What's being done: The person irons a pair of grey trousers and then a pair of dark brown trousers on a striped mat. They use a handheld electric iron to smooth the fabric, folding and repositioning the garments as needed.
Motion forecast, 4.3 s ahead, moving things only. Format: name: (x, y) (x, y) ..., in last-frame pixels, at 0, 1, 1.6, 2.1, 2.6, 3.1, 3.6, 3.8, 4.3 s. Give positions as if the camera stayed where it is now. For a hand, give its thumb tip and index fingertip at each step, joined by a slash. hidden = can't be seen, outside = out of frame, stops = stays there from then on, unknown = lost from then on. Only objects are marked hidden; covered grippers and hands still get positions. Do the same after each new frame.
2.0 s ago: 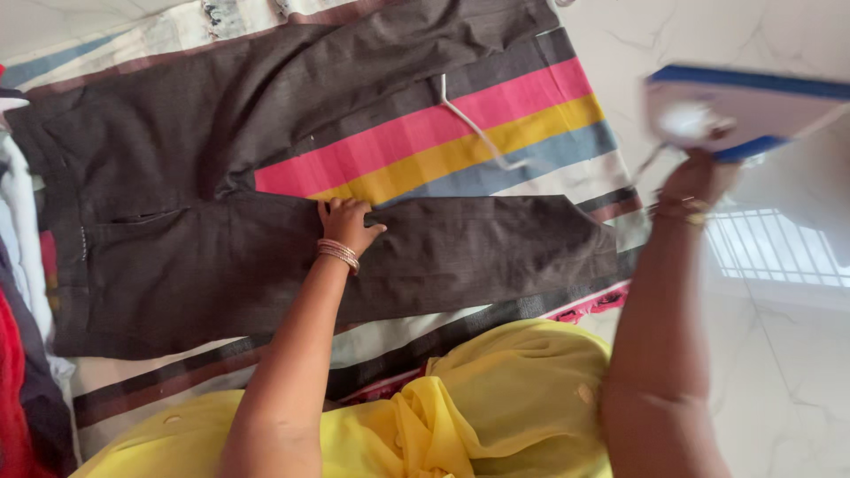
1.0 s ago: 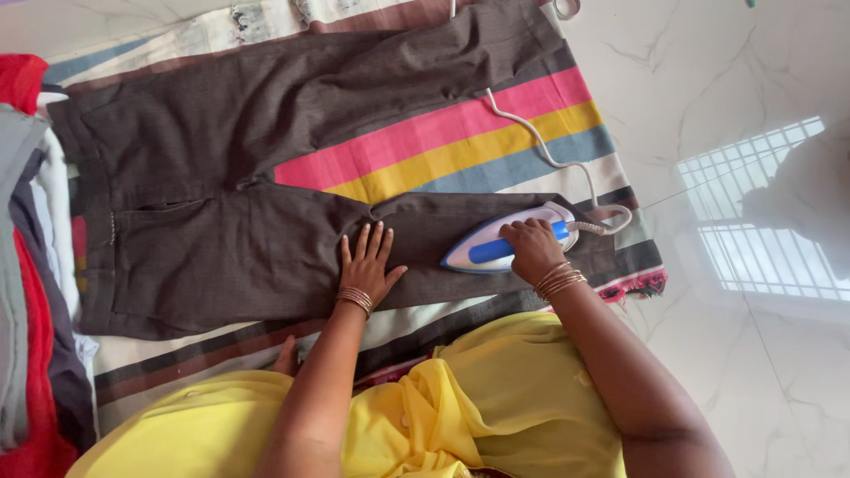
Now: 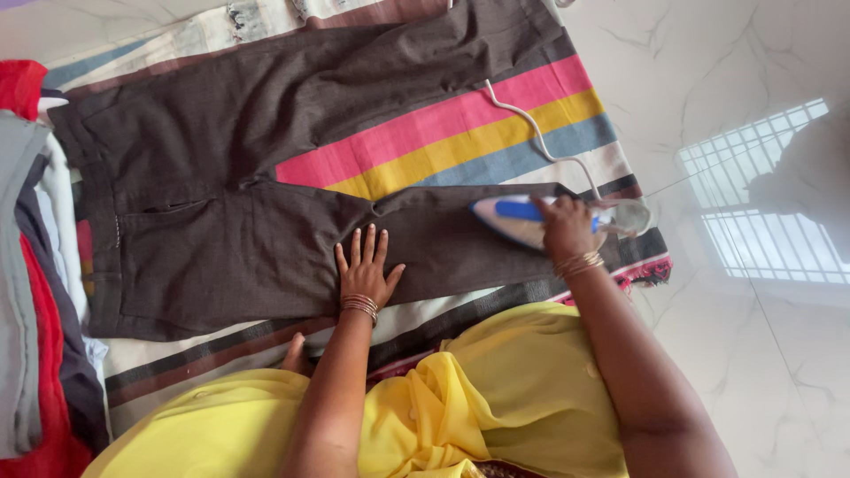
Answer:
blue and white electric iron: (535, 220) (487, 234) (487, 234) (487, 234) (487, 234) (487, 234) (487, 234) (484, 234) (555, 225)
right hand: (545, 226)/(527, 200) (647, 191)/(647, 188) (570, 218)/(565, 218) (562, 243)/(553, 224) (642, 190)/(668, 168) (567, 226)/(557, 208) (642, 201)/(670, 178) (516, 237)/(515, 202) (569, 234)/(566, 200)

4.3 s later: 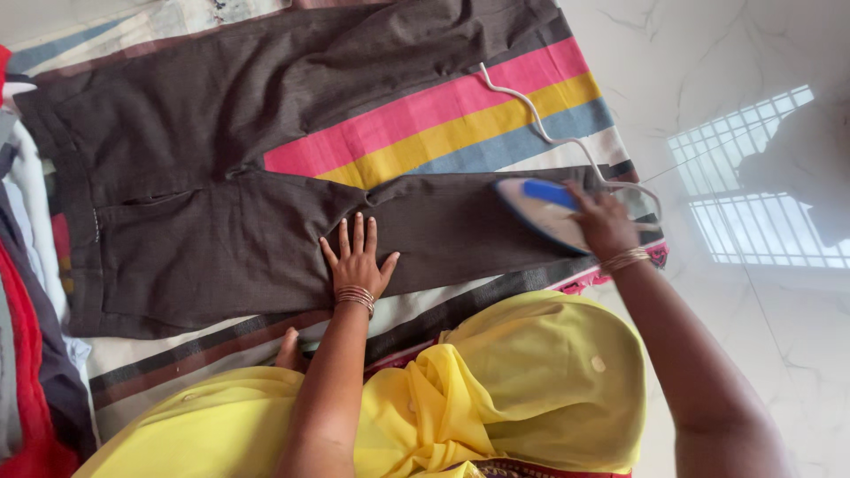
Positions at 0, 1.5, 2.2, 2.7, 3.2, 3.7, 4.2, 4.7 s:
blue and white electric iron: (555, 211) (467, 197) (419, 241) (450, 203) (384, 207) (325, 203) (280, 204) (234, 238)
left hand: (398, 254)/(371, 217) (317, 212)/(305, 197) (286, 205)/(263, 170) (253, 271)/(220, 210) (198, 289)/(159, 256) (180, 294)/(144, 257) (171, 294)/(117, 262) (157, 289)/(109, 256)
right hand: (569, 220)/(566, 185) (469, 213)/(458, 181) (419, 250)/(396, 223) (446, 214)/(436, 180) (378, 227)/(362, 194) (318, 225)/(295, 195) (264, 219)/(232, 189) (219, 253)/(173, 232)

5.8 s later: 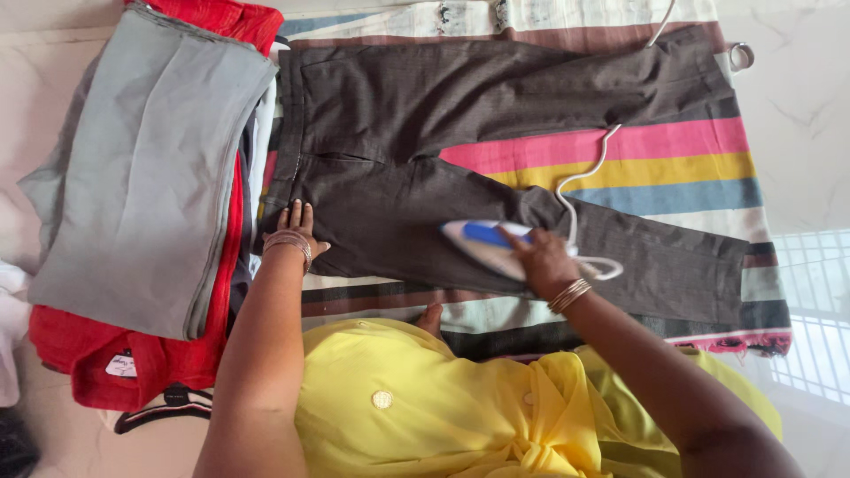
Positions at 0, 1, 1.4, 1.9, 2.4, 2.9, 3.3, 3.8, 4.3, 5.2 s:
blue and white electric iron: (505, 244) (597, 271) (655, 252) (699, 256) (602, 257) (629, 258) (671, 239) (604, 259) (631, 250) (590, 263)
left hand: (329, 244)/(307, 203) (421, 210)/(403, 183) (501, 240)/(490, 203) (451, 209)/(421, 185) (509, 251)/(508, 219) (484, 239)/(464, 207) stops
right hand: (521, 254)/(503, 221) (609, 283)/(600, 252) (655, 263)/(660, 229) (696, 264)/(708, 230) (611, 268)/(608, 234) (633, 269)/(637, 233) (673, 248)/(685, 212) (612, 272)/(604, 237) (632, 259)/(632, 225) (601, 273)/(590, 240)

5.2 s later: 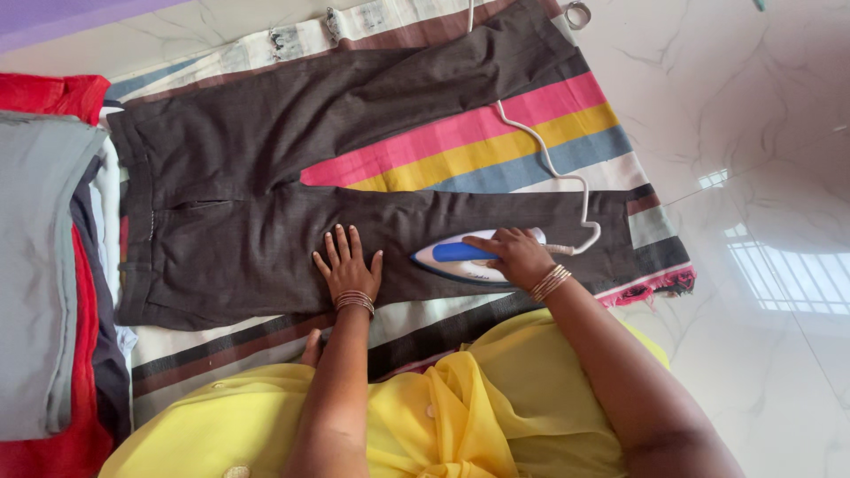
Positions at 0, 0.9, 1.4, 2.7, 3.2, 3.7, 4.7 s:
blue and white electric iron: (477, 255) (530, 227) (554, 217) (580, 106) (590, 129) (598, 136) (598, 136)
dark brown trousers: (295, 189) (295, 189) (295, 189) (295, 189) (295, 189) (295, 189) (317, 198)
left hand: (379, 252)/(349, 227) (378, 252)/(348, 227) (379, 254)/(350, 227) (381, 256)/(352, 231) (380, 257)/(350, 230) (382, 256)/(352, 231) (304, 171)/(296, 156)
right hand: (493, 261)/(473, 233) (542, 235)/(531, 201) (568, 224)/(563, 190) (599, 147)/(617, 117) (585, 169)/(599, 150) (529, 193)/(525, 190) (463, 230)/(482, 199)

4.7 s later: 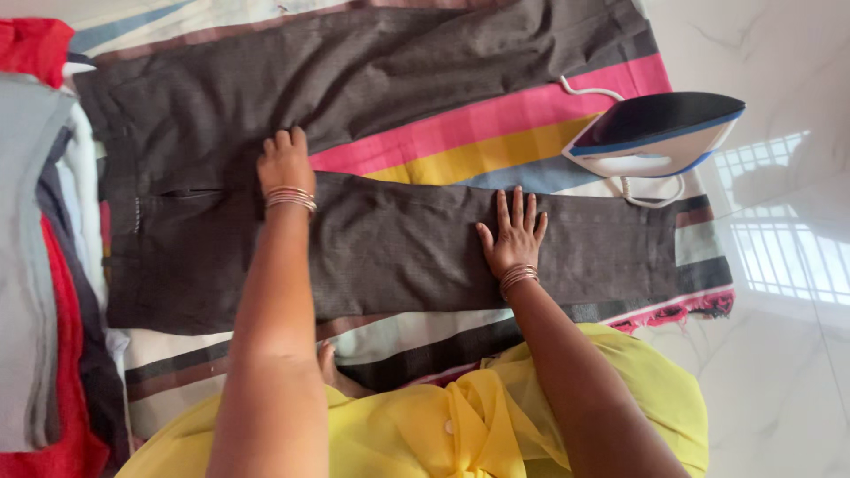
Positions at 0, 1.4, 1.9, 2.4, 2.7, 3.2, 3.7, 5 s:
dark brown trousers: (319, 182) (333, 202) (352, 198) (352, 234) (335, 234) (356, 217) (371, 244) (391, 238)
left hand: (304, 147)/(295, 129) (433, 132)/(432, 126) (439, 139)/(446, 129) (394, 262)/(399, 256) (401, 273)/(399, 254) (278, 210)/(280, 201) (216, 213)/(222, 199) (328, 247)/(334, 240)
right hand: (479, 224)/(503, 190) (478, 224)/(502, 188) (503, 194)/(511, 174) (529, 129)/(509, 134) (524, 169)/(514, 161) (708, 245)/(708, 207) (718, 222)/(697, 201) (660, 234)/(661, 229)

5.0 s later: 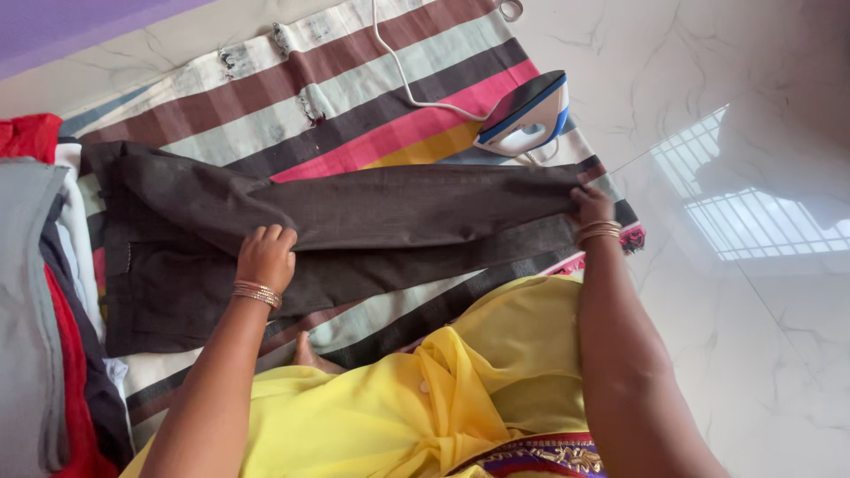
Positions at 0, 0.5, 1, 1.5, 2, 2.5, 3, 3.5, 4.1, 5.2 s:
blue and white electric iron: (527, 116) (527, 116) (527, 116) (527, 116) (533, 91) (594, 58) (474, 201) (478, 212) (534, 174) (470, 169)
dark brown trousers: (339, 228) (347, 231) (316, 225) (316, 225) (316, 225) (297, 205) (288, 195) stops
left hand: (288, 251)/(292, 243) (344, 271)/(341, 259) (389, 219)/(369, 185) (231, 188)/(171, 191) (262, 175)/(260, 151) (211, 149)/(186, 133) (354, 220)/(328, 192) (330, 238)/(295, 218) stops
right hand: (572, 187)/(574, 184) (573, 210)/(588, 196) (471, 228)/(481, 190) (510, 201)/(538, 168) (553, 133)/(575, 101) (617, 105)/(653, 68) (492, 204)/(474, 195) (500, 212)/(476, 196) (555, 177)/(536, 156) (490, 175)/(471, 153)

